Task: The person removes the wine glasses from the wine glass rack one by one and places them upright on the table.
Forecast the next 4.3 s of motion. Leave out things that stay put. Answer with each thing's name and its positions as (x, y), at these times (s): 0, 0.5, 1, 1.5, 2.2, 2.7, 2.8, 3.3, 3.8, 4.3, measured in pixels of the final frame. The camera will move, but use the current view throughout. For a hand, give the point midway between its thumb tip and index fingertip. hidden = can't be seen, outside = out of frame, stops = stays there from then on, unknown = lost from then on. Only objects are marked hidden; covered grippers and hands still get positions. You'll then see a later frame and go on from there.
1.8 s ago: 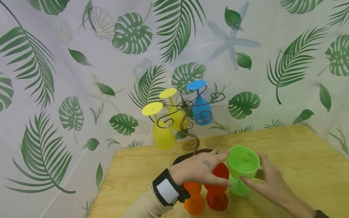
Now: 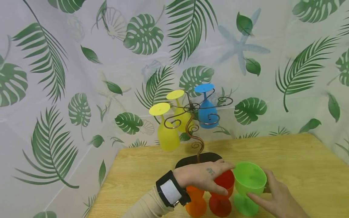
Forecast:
green plastic wine glass: (249, 186) (247, 193) stops
left hand: (233, 174) (212, 155) (191, 144) (171, 137) (169, 130) (170, 130) (169, 129) (168, 128) (174, 127) (176, 129)
right hand: (250, 174) (260, 155) (219, 147) (191, 143) (181, 133) (173, 132) (172, 130) (172, 129) (175, 129) (177, 132)

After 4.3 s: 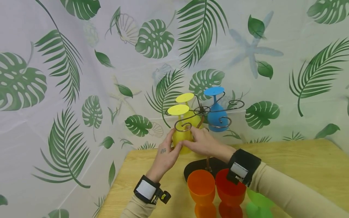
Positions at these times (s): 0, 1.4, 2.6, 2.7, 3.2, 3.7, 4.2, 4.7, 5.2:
yellow plastic wine glass: (182, 131) (176, 141) (182, 152) (183, 154) (195, 155) (205, 160) (206, 170) (204, 174) (203, 180)
left hand: (185, 131) (178, 140) (184, 150) (185, 151) (196, 153) (209, 154) (209, 162) (206, 163) (203, 166)
right hand: (187, 135) (186, 138) (193, 149) (194, 150) (207, 151) (218, 157) (219, 167) (215, 174) (209, 189)

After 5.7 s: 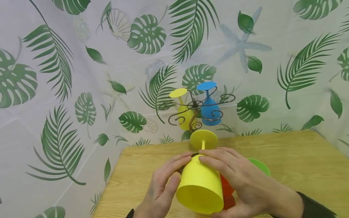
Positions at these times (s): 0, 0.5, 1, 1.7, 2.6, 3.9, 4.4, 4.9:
yellow plastic wine glass: (201, 177) (207, 181) (210, 188) (202, 198) (198, 202) (199, 201) (198, 197) (198, 197)
left hand: (190, 160) (193, 165) (195, 177) (198, 192) (199, 193) (202, 194) (202, 193) (192, 166)
right hand: (207, 179) (215, 171) (214, 176) (206, 188) (203, 193) (206, 194) unknown

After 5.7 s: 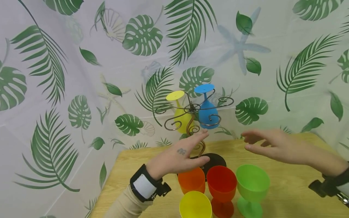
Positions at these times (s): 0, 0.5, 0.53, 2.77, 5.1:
left hand: (212, 142) (214, 124) (213, 123) (219, 108) unknown
right hand: (242, 139) (231, 121) (230, 120) (219, 109) (213, 107)

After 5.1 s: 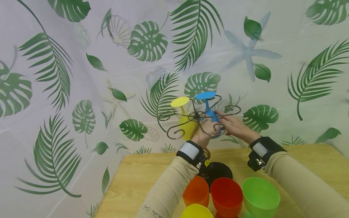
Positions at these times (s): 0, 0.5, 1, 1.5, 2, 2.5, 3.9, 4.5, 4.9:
blue plastic wine glass: (210, 114) (216, 113) (225, 117) (232, 119) (239, 125) (249, 130) (244, 161) (240, 166) (238, 175)
right hand: (219, 114) (224, 113) (233, 114) (238, 116) (246, 126) (255, 132) (255, 160) (256, 163) (256, 173)

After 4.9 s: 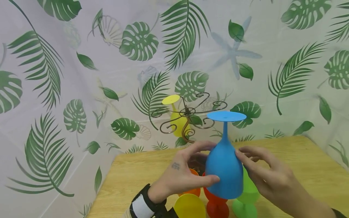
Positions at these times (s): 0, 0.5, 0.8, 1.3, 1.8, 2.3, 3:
blue plastic wine glass: (225, 162) (224, 174) (224, 177) (228, 181) (228, 190) (227, 195) (228, 195)
left hand: (220, 155) (216, 160) (216, 162) (215, 163) (214, 167) (212, 166) (216, 170)
right hand: (239, 159) (232, 176) (230, 187) (228, 192) (230, 193) (233, 191) (235, 188)

